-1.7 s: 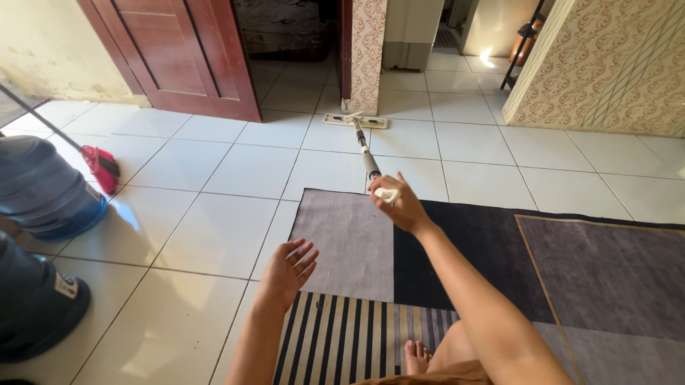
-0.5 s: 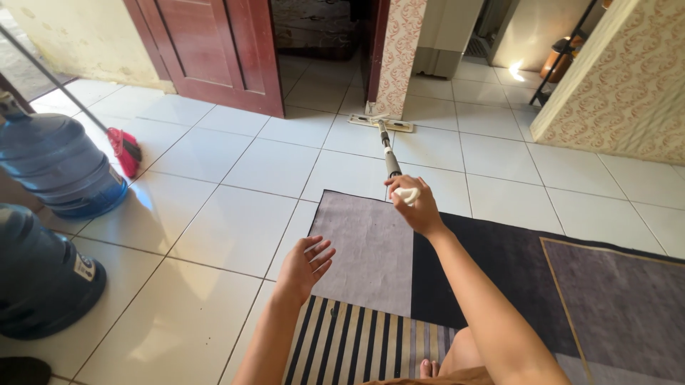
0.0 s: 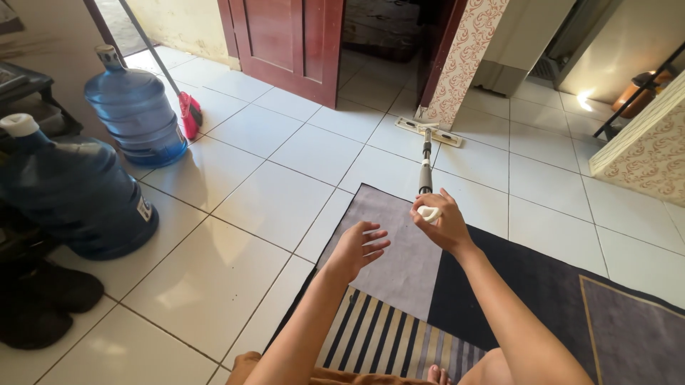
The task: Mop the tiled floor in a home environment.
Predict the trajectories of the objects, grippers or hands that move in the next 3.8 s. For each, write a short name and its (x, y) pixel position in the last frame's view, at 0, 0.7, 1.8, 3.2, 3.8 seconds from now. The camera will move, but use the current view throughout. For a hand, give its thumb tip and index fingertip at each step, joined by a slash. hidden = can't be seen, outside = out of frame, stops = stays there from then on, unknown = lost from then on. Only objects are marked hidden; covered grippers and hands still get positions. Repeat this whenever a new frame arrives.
flat mop with silver and grey handle: (426, 166) (417, 211) (424, 172) (478, 208) (461, 173)
left hand: (368, 226)/(378, 228) (372, 252)/(383, 261) (371, 230)/(393, 240) (397, 228)/(430, 235) (401, 240)/(414, 238)
right hand: (411, 212)/(415, 215) (375, 349)/(401, 344) (384, 227)/(388, 231) (396, 273)/(399, 275) (448, 219)/(453, 221)

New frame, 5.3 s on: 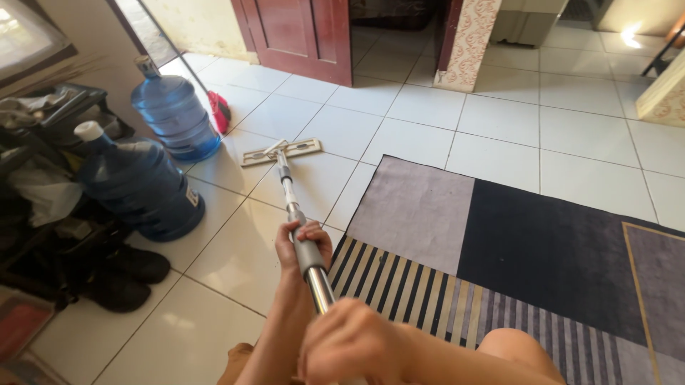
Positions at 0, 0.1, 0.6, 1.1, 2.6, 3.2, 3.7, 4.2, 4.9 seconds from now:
flat mop with silver and grey handle: (290, 198) (286, 198) (278, 188) (276, 199) (347, 152) (323, 159) (295, 188) (304, 176) (321, 165)
left hand: (296, 218)/(299, 229) (289, 212)/(292, 221) (299, 211)/(315, 219) (285, 204)/(301, 208) (311, 185)/(324, 184) (324, 180)/(349, 182) (275, 189)/(299, 183) (305, 196)/(325, 198) (312, 176)/(331, 189)
right hand: (324, 380)/(327, 374) (308, 360)/(314, 351) (301, 282)/(315, 281) (275, 356)/(285, 347) (456, 146)/(436, 159) (373, 178)/(370, 200) (266, 266)/(272, 269) (313, 228)/(314, 233) (329, 211)/(328, 218)

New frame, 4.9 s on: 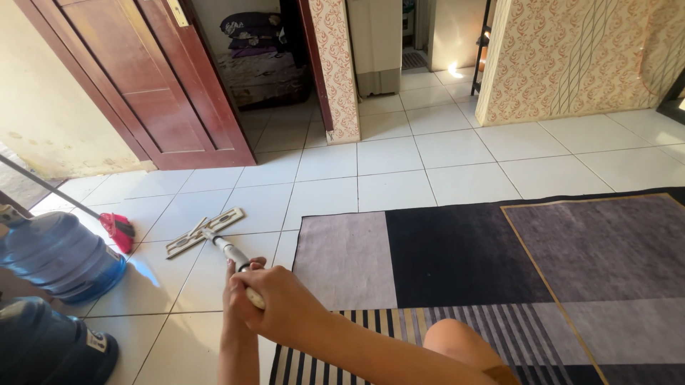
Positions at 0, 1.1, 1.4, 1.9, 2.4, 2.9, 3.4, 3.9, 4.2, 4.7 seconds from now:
flat mop with silver and grey handle: (227, 248) (284, 206) (281, 209) (282, 204) (268, 210) (275, 200) (259, 218) (263, 219) (263, 219) (275, 199)
left hand: (228, 259)/(251, 265) (279, 254)/(298, 244) (259, 274)/(266, 267) (269, 270)/(275, 263) (258, 272)/(263, 265) (270, 267)/(277, 260) (259, 266)/(266, 259) (262, 267)/(268, 259) (265, 266)/(272, 259) (268, 267)/(274, 261)
right hand: (232, 293)/(237, 299) (299, 234)/(304, 251) (286, 229)/(295, 252) (324, 214)/(331, 237) (300, 220)/(311, 251) (297, 215)/(306, 238) (286, 211)/(299, 245) (299, 225)/(311, 259) (301, 231)/(311, 261) (309, 214)/(312, 228)

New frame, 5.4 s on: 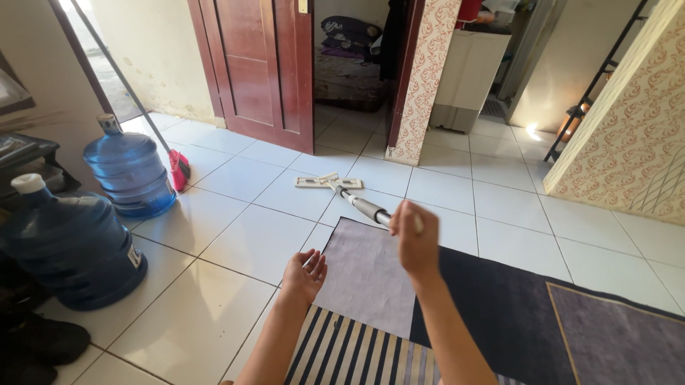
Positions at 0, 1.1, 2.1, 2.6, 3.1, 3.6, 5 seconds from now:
flat mop with silver and grey handle: (353, 199) (368, 199) (393, 241) (428, 218) (436, 194) (452, 195) (455, 197)
left hand: (305, 256)/(313, 251) (319, 260)/(327, 257) (389, 268)/(401, 280) (408, 249)/(427, 269) (318, 261)/(325, 257) (334, 261)/(340, 258) (341, 267)/(348, 265)
right hand: (407, 205)/(398, 231) (423, 209)/(412, 237) (374, 341)/(381, 347) (395, 248)/(397, 269) (442, 203)/(439, 225) (515, 179)/(508, 221) (496, 209)/(484, 231)

